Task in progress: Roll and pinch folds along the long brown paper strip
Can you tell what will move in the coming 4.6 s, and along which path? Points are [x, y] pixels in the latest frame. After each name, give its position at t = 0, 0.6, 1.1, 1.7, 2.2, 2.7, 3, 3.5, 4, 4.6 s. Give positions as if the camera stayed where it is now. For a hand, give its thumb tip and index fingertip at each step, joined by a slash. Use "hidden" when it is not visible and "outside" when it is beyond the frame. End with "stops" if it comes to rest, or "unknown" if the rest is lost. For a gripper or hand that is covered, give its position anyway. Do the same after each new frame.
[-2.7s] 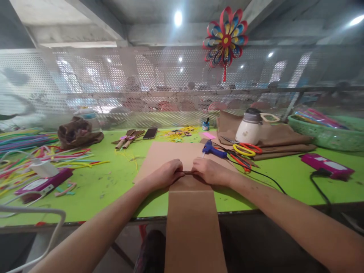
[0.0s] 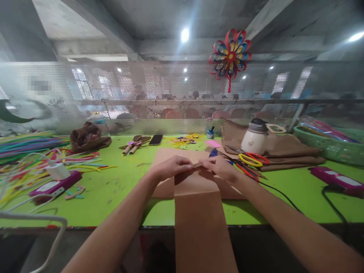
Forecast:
long brown paper strip: [201, 215] [203, 211] [204, 212] [207, 215] [212, 214] [208, 214] [208, 214] [202, 216] [202, 218] [208, 214]
left hand: [195, 168]/[193, 173] [198, 167]/[199, 170] [201, 168]/[201, 171] [200, 169]/[198, 173] [196, 172]/[190, 180] [193, 170]/[191, 175] [192, 171]/[189, 176] [198, 170]/[194, 174] [196, 170]/[189, 177] [191, 170]/[187, 177]
right hand: [201, 162]/[202, 171] [205, 165]/[202, 169] [207, 163]/[203, 169] [203, 168]/[202, 169] [204, 166]/[205, 169] [203, 165]/[205, 168] [203, 165]/[204, 169] [201, 168]/[200, 172] [202, 169]/[208, 175] [210, 164]/[202, 159]

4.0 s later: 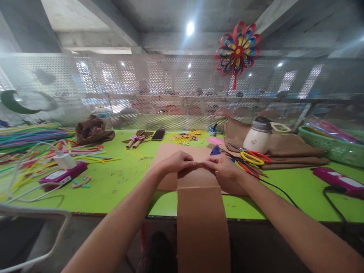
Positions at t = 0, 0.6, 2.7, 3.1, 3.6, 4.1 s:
long brown paper strip: [201, 211] [208, 208] [199, 203] [199, 221] stops
left hand: [198, 165]/[190, 172] [193, 165]/[188, 171] [189, 174]/[189, 176] stops
right hand: [204, 164]/[209, 171] [212, 159]/[203, 155] [189, 269]/[183, 257] [201, 172]/[198, 171] [202, 177]/[200, 180] [198, 177]/[197, 179]

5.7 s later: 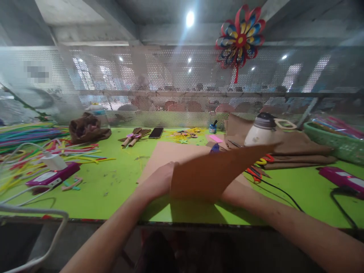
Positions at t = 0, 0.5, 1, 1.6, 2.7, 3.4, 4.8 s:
long brown paper strip: [202, 176] [193, 186] [195, 202] [203, 216] [204, 206] [207, 211] [210, 216]
right hand: [206, 179]/[201, 181] [204, 179]/[203, 180] [202, 174]/[199, 175] [205, 175]/[201, 175] [207, 166]/[205, 166] [204, 168]/[203, 170] [203, 170]/[205, 173]

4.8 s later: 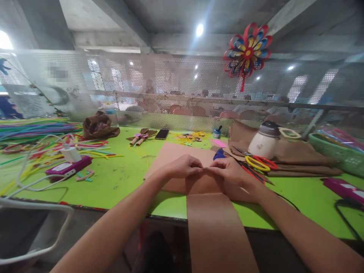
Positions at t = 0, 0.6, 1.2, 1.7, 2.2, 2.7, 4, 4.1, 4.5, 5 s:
long brown paper strip: [213, 215] [211, 218] [215, 214] [199, 218] [195, 220] [196, 221] [198, 223] stops
left hand: [202, 172]/[200, 175] [198, 173]/[194, 176] [202, 174]/[200, 178] [208, 180]/[210, 183] [192, 173]/[193, 173] [187, 175]/[190, 177] [190, 178]/[193, 180] [189, 178]/[192, 179] [183, 180]/[192, 179] [185, 181]/[194, 181]
right hand: [208, 170]/[210, 174] [212, 169]/[216, 175] [218, 175]/[206, 162] [217, 173]/[213, 173] [200, 174]/[198, 176] [204, 177]/[201, 178] [200, 179]/[198, 181] [202, 178]/[199, 181] [211, 181]/[208, 182] [215, 182]/[211, 184]

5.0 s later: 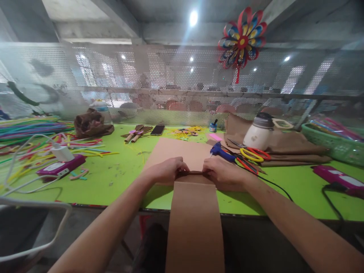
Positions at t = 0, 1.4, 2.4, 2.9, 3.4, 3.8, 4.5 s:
long brown paper strip: [195, 213] [195, 207] [199, 206] [204, 205] [204, 204] [203, 203] [201, 197]
left hand: [181, 175]/[189, 175] [195, 163]/[186, 170] [196, 168]/[195, 171] [195, 166]/[197, 168] [196, 164]/[195, 167] [193, 163]/[194, 166] [200, 160]/[198, 163]
right hand: [210, 175]/[206, 177] [205, 168]/[204, 170] [202, 163]/[209, 172] [202, 163]/[201, 166] [203, 162]/[200, 164] [203, 161]/[201, 162] [202, 157]/[202, 162]

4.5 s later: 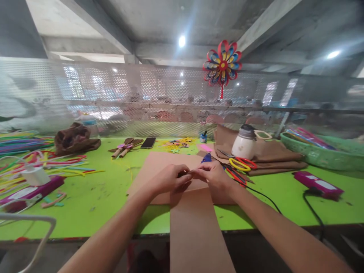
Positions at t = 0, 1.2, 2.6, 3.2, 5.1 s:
long brown paper strip: [194, 215] [199, 219] [195, 228] [196, 230] [190, 232]
left hand: [191, 175]/[189, 178] [185, 179]/[177, 187] [185, 183]/[179, 189] [187, 181]/[179, 190] [189, 177]/[188, 178]
right hand: [193, 172]/[194, 176] [196, 172]/[198, 177] [192, 182]/[196, 188] [192, 184]/[195, 189] [198, 187]/[196, 191]

